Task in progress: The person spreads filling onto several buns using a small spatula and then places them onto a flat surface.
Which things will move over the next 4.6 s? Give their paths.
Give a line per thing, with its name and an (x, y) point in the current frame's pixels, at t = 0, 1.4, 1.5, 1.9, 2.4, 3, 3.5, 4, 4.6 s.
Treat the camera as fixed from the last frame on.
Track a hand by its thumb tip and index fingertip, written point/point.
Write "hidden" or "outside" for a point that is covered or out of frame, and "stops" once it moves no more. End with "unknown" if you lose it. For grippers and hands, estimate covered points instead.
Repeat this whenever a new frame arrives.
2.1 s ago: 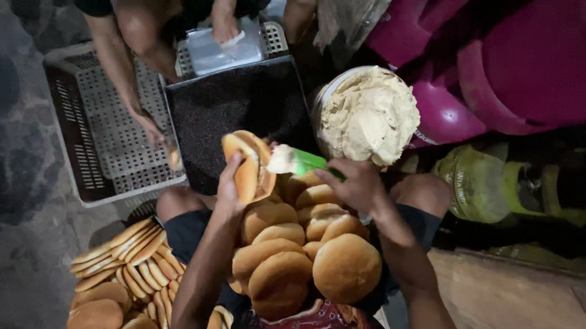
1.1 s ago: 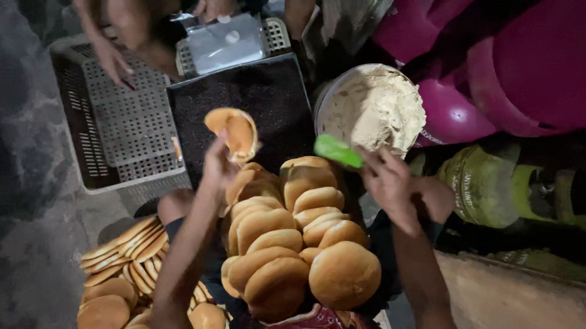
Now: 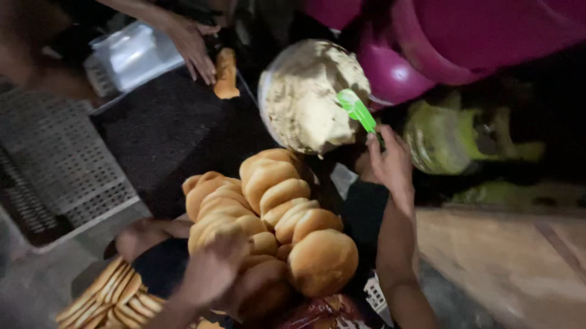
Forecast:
green plastic spatula: (359, 111) (253, 179) (258, 174) (237, 189) (278, 146) (309, 139) (362, 110) (364, 110) (334, 139)
golden bun 2: (261, 288) (212, 191) (197, 196) (193, 189) (166, 145) (199, 100) (223, 69) stops
golden bun 3: (236, 288) (236, 288) (236, 288) (236, 288) (236, 288) (236, 288) (236, 288) (229, 265) (220, 209)
left hand: (245, 257)/(247, 234) (218, 197)/(225, 173) (164, 190)/(196, 167) (162, 166)/(198, 159) (168, 147)/(168, 136) (208, 108)/(198, 99) (245, 232)/(224, 223) (232, 255)/(222, 224) (235, 237)/(203, 172)
right hand: (372, 137)/(374, 137) (258, 193)/(258, 185) (268, 186)/(275, 181) (257, 173)/(242, 169) (304, 153)/(292, 137) (325, 153)/(316, 135) (368, 136)/(369, 132) (376, 122)/(382, 124) (343, 148)/(351, 149)

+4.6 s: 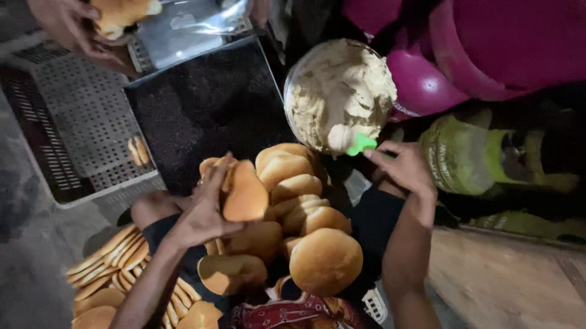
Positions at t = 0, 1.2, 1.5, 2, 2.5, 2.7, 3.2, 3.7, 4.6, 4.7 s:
green plastic spatula: (361, 143) (322, 137) (351, 137) (368, 141) (392, 117) (376, 131) (346, 148) (283, 160) (343, 140) (343, 139)
golden bun 3: (240, 190) (201, 111) (229, 98) (263, 61) stops
golden bun 4: (232, 273) (232, 273) (232, 273) (232, 273) (233, 262) (245, 238) (251, 163) (247, 157) (243, 103) (244, 86)
left hand: (249, 222)/(229, 153) (198, 111)/(198, 99) (241, 108)/(241, 89) (263, 109)/(242, 100) (220, 261)/(222, 233) (250, 247)/(249, 210) (256, 164)/(260, 147) (224, 133)/(251, 137) (243, 105)/(243, 103) (247, 93)/(244, 91)
right hand: (368, 153)/(376, 156) (346, 153)/(338, 133) (355, 146)/(357, 135) (364, 142)/(366, 133) (402, 129)/(406, 133) (382, 139)/(388, 137) (355, 157)/(354, 148) (304, 158)/(290, 143) (355, 152)/(352, 134) (354, 153)/(353, 134)

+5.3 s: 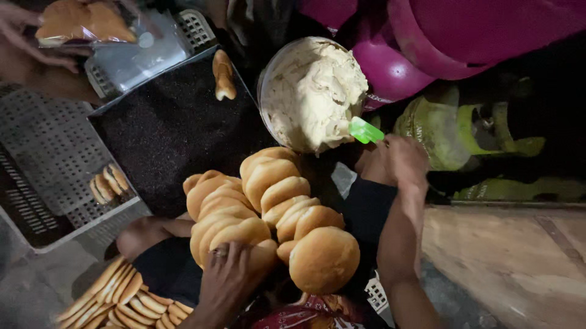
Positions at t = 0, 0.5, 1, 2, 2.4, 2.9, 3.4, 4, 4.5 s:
green plastic spatula: (367, 132) (343, 134) (284, 158) (313, 139) (315, 142) (333, 130) (329, 152) (276, 164) (269, 171)
golden bun 5: (252, 258) (233, 244) (232, 185) (203, 120) (193, 120) (77, 205) stops
golden bun 6: hidden hidden (243, 259) (243, 259) (243, 259) (232, 260) (232, 253) (250, 189) (219, 166)
left hand: (258, 273)/(254, 244) (258, 277)/(257, 222) (211, 170)/(230, 166) (203, 136)/(196, 114) (211, 115)/(200, 117) (231, 220)/(219, 198) (250, 270)/(258, 235) (225, 170)/(254, 167) (223, 164)/(230, 154)
right hand: (380, 146)/(386, 143) (352, 141)/(357, 143) (302, 172)/(295, 156) (326, 150)/(320, 132) (328, 152)/(321, 133) (351, 146)/(352, 141) (344, 155)/(350, 159) (307, 166)/(288, 151) (292, 169)/(278, 155)

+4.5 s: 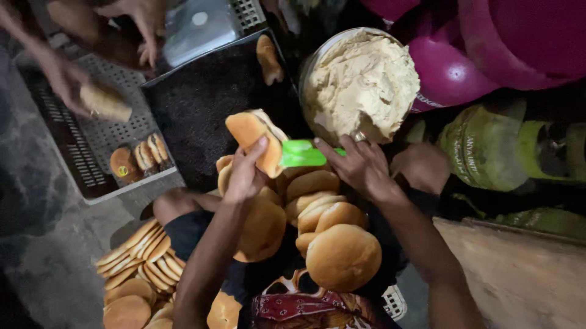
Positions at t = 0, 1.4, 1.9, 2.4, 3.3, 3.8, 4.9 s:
green plastic spatula: (306, 154) (356, 167) (370, 140) (307, 156) (364, 131) (382, 135) (354, 146)
golden bun 6: (258, 142) (119, 164) stops
golden bun 7: (256, 230) (259, 220) (261, 202) (282, 174) (235, 102) (255, 70) (263, 65)
golden bun 8: hidden hidden hidden (246, 221) (246, 221) (246, 221) (262, 169)
left hand: (262, 140)/(269, 131) (276, 247)/(286, 222) (256, 202)/(271, 173) (252, 149)/(285, 152) (242, 108)/(231, 89) (263, 84)/(251, 73) (264, 156)/(273, 160)
right hand: (330, 155)/(319, 139) (374, 180)/(376, 188) (382, 150)/(384, 156) (334, 163)/(323, 146) (374, 144)/(374, 125) (382, 138)/(384, 128) (362, 151)/(368, 147)

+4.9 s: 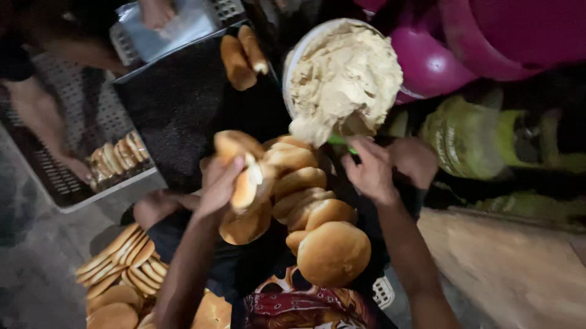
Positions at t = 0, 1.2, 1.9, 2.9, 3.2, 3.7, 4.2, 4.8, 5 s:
green plastic spatula: (335, 140) (336, 132) (346, 129) (334, 127) (289, 148) (297, 146) (353, 141) (348, 123) (349, 125)
golden bun 8: (244, 169) (217, 109) (236, 64) (228, 65) stops
golden bun 9: (244, 222) (244, 222) (244, 222) (248, 147) (262, 146) (215, 134) (219, 108) (64, 184) (64, 184)
left hand: (244, 155)/(254, 158) (224, 109)/(225, 88) (247, 86)/(228, 63) (238, 133)/(249, 135) (248, 124)/(270, 128) (217, 134)/(215, 121) (231, 115)/(227, 109) (234, 198)/(219, 173) (252, 229)/(241, 201)
right hand: (343, 144)/(349, 140) (343, 142)/(340, 126) (353, 140)/(351, 125) (339, 140)/(342, 147) (312, 152)/(302, 137) (324, 151)/(310, 137) (350, 147)/(351, 135) (364, 145)/(367, 138) (355, 143)/(360, 144)

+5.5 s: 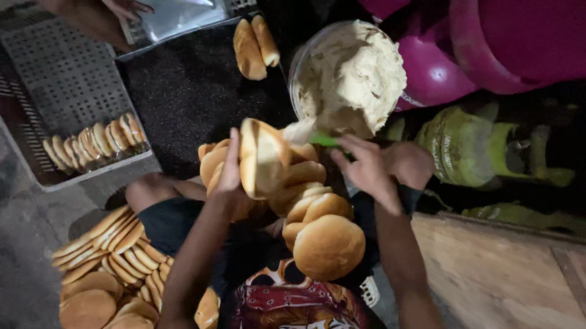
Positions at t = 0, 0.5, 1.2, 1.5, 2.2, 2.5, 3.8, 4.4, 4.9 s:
green plastic spatula: (320, 139) (286, 154) (327, 135) (340, 137) (356, 125) (359, 127) (342, 138) (355, 142) (351, 117)
golden bun 10: (265, 158) (247, 143) (225, 101) (223, 76) (245, 56) stops
golden bun 11: hidden (241, 190) (241, 190) (241, 190) (247, 194) (231, 171) (224, 95) (238, 57) (236, 60)
left hand: (237, 135)/(258, 134) (255, 151)/(258, 142) (234, 105)/(228, 88) (226, 75)/(228, 74) (265, 205)/(257, 173) (244, 191)/(228, 152) (231, 93)/(225, 75) (250, 76)/(239, 68) (260, 198)/(251, 164)
right hand: (332, 150)/(332, 141) (314, 160)/(298, 141) (341, 149)/(334, 132) (347, 150)/(345, 131) (358, 137)/(363, 139) (363, 141)/(365, 148) (346, 149)/(346, 136) (350, 144)/(354, 136) (363, 135)/(365, 130)

